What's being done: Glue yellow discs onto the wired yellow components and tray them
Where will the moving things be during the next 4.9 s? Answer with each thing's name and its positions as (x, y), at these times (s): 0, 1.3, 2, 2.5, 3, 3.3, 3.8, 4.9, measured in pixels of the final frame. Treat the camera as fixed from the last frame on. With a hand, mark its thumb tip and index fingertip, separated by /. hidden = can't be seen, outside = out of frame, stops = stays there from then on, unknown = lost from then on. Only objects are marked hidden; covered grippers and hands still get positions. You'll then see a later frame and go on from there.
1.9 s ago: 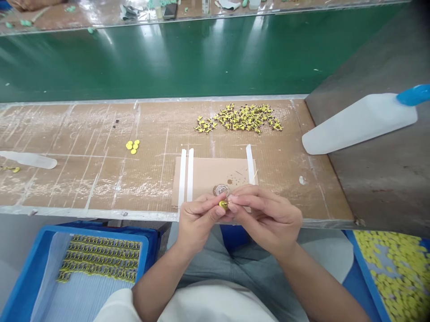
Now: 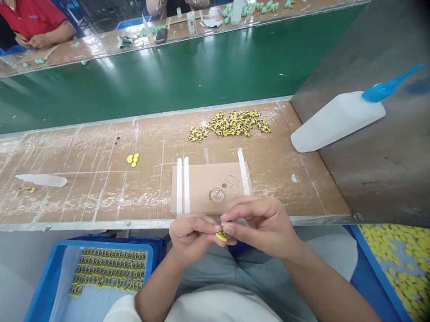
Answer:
yellow and black figure on a disc base: (221, 234) (221, 234) (219, 232) (220, 228) (222, 232) (224, 234) (227, 232) (226, 221)
left hand: (223, 242)/(220, 231) (214, 236)/(218, 238) (214, 236)/(215, 237) (218, 235)/(214, 235) (220, 236)/(219, 237) (222, 238)/(223, 239) (218, 242)/(226, 243) (219, 229)/(222, 229)
right hand: (227, 230)/(224, 223) (223, 229)/(222, 219) (227, 225)/(224, 216) (230, 234)/(229, 238) (235, 232)/(227, 238) (239, 238)/(233, 240) (243, 241)/(232, 240) (236, 230)/(234, 232)

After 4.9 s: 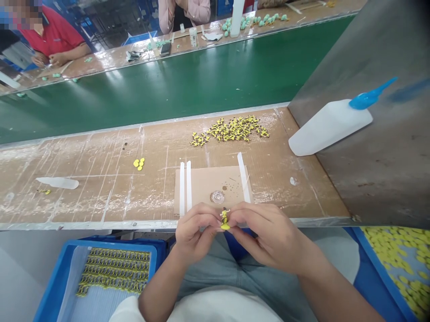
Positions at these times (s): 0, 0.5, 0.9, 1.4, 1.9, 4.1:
yellow and black figure on a disc base: (225, 220) (227, 217) (227, 218) (211, 240) (141, 278) (122, 190)
left hand: (218, 228)/(221, 227) (219, 225)/(223, 224) (215, 223)/(223, 224) (201, 246)/(205, 250) (141, 277)/(138, 283) (86, 262)/(72, 231)
right hand: (234, 228)/(232, 230) (236, 223)/(235, 227) (237, 223)/(236, 229) (216, 240)/(211, 222) (128, 283)/(139, 261) (213, 151)/(212, 144)

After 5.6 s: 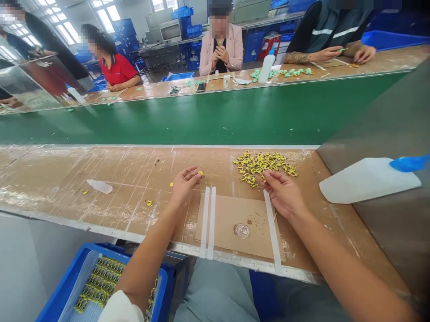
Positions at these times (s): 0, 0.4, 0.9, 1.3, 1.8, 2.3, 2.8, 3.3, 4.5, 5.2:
small yellow disc: (200, 174) (215, 172) (219, 179) (220, 181) (231, 194) (228, 194) (227, 193) (222, 185) (228, 188) (228, 188)
small yellow and black figure: (265, 182) (264, 183) (258, 190) (252, 196) (244, 205) (232, 191) (232, 189) (255, 209) (248, 221) (246, 223)
left hand: (201, 174)/(196, 168) (219, 174)/(217, 169) (219, 182)/(222, 176) (222, 183)/(221, 178) (233, 196)/(232, 190) (229, 198)/(230, 191) (229, 199)/(229, 189) (225, 187)/(224, 181) (229, 191)/(231, 186) (229, 192)/(232, 187)
right hand: (264, 174)/(265, 173) (269, 183)/(268, 179) (283, 204)/(280, 203) (283, 205)/(282, 201) (248, 202)/(248, 199) (235, 188)/(235, 187) (235, 185)/(236, 186) (257, 206)/(261, 202) (252, 226)/(253, 221) (250, 227)/(251, 224)

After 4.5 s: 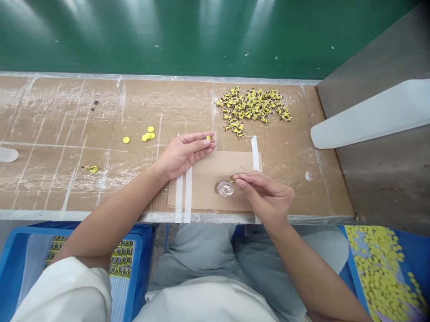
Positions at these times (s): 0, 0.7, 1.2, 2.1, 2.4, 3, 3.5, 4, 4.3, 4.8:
small yellow disc: (208, 139) (209, 139) (209, 140) (208, 140) (208, 140) (204, 149) (202, 189) (207, 197) (211, 197) (222, 204)
small yellow and black figure: (234, 179) (232, 182) (231, 183) (233, 181) (232, 181) (236, 181) (231, 184) (232, 185) (233, 184) (244, 200)
left hand: (210, 143)/(213, 135) (211, 144)/(214, 136) (211, 145)/(214, 136) (211, 145)/(214, 136) (211, 145)/(214, 136) (205, 154)/(206, 140) (202, 194)/(200, 180) (208, 202)/(206, 188) (211, 203)/(207, 189) (224, 210)/(222, 194)
right hand: (239, 184)/(241, 178) (236, 186)/(238, 183) (235, 187)/(237, 183) (236, 188)/(237, 183) (235, 188)/(237, 182) (240, 183)/(244, 179) (238, 187)/(240, 183) (237, 186)/(239, 181) (237, 186)/(240, 182) (250, 202)/(258, 197)

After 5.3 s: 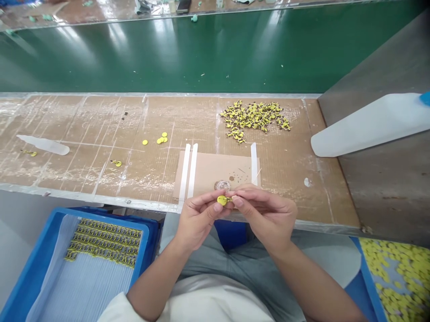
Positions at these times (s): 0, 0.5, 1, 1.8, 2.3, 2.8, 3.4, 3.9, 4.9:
small yellow disc: (222, 200) (223, 202) (224, 202) (223, 202) (223, 203) (223, 204) (223, 205) (224, 206) (230, 230)
small yellow and black figure: (228, 200) (229, 201) (228, 201) (226, 201) (226, 202) (226, 204) (225, 205) (225, 205) (229, 224)
left hand: (223, 204)/(223, 191) (223, 206)/(223, 193) (224, 206)/(224, 193) (225, 208)/(224, 194) (226, 209)/(224, 195) (226, 210)/(223, 196) (226, 211)/(223, 196) (227, 213)/(223, 198) (233, 235)/(224, 228)
right hand: (235, 201)/(239, 197) (236, 204)/(240, 201) (236, 204)/(239, 201) (234, 204)/(238, 201) (234, 205)/(238, 203) (233, 206)/(236, 204) (232, 206)/(235, 203) (232, 206)/(235, 202) (231, 229)/(233, 213)

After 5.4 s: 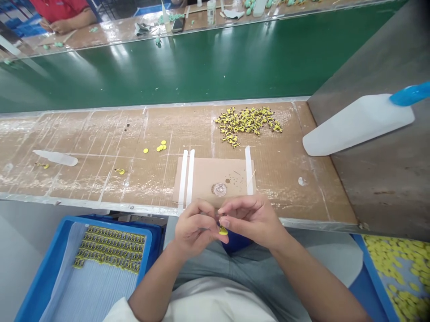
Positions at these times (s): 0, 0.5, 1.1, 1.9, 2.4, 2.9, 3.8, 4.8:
small yellow disc: (223, 233) (226, 236) (228, 247) (228, 250) (224, 235) (226, 236) (225, 238) (226, 225)
small yellow and black figure: (222, 225) (225, 229) (228, 240) (228, 242) (231, 232) (233, 233) (228, 232) (226, 215)
left hand: (225, 240)/(219, 233) (232, 246)/(218, 232) (234, 260)/(206, 225) (235, 263)/(213, 233) (224, 247)/(209, 229) (227, 247)/(209, 226) (226, 242)/(209, 224) (224, 229)/(211, 221)
right hand: (222, 225)/(221, 215) (225, 229)/(222, 219) (228, 241)/(227, 232) (230, 247)/(229, 236) (233, 239)/(238, 231) (235, 236)/(239, 232) (230, 232)/(233, 228) (233, 226)/(231, 210)

